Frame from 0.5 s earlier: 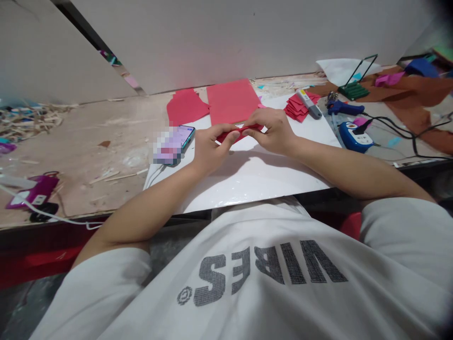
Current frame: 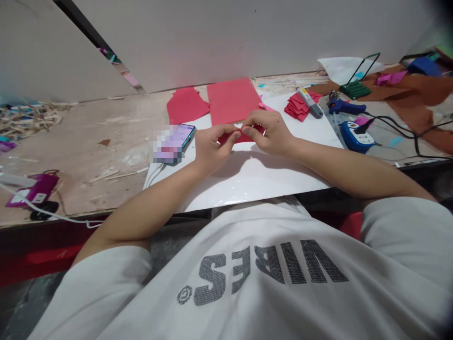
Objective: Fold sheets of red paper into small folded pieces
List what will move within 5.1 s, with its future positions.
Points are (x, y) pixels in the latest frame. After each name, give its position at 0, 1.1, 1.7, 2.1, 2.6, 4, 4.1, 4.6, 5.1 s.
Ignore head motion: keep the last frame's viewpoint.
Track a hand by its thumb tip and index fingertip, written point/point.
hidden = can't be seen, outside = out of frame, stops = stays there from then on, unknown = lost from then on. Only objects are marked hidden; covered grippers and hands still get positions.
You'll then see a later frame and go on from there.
folded red paper strip: (240, 136) (242, 125) (239, 136) (243, 131) (237, 116) (245, 134) (244, 134) (241, 130) (236, 136)
left hand: (239, 131)/(240, 133) (227, 127)/(228, 126) (240, 131)/(241, 133) (234, 125)/(233, 129) (222, 116)/(219, 117) (241, 143)/(239, 134) (241, 142)/(239, 132) (236, 138)/(231, 125) (238, 133)/(231, 133)
right hand: (240, 128)/(240, 132) (249, 114)/(250, 116) (240, 127)/(240, 130) (244, 119)/(245, 122) (243, 111)/(246, 108) (241, 125)/(248, 113) (241, 125)/(248, 113) (243, 123)/(247, 110) (238, 131)/(239, 117)

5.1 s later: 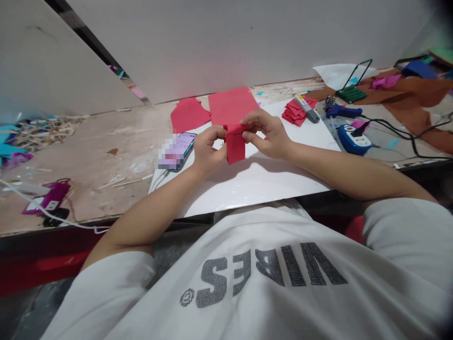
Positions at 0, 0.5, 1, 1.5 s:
folded red paper strip: (236, 142) (234, 145) (235, 149) (236, 152)
right hand: (237, 137)/(238, 124) (239, 134)/(242, 130) (236, 144)/(237, 137) (239, 140)/(237, 141)

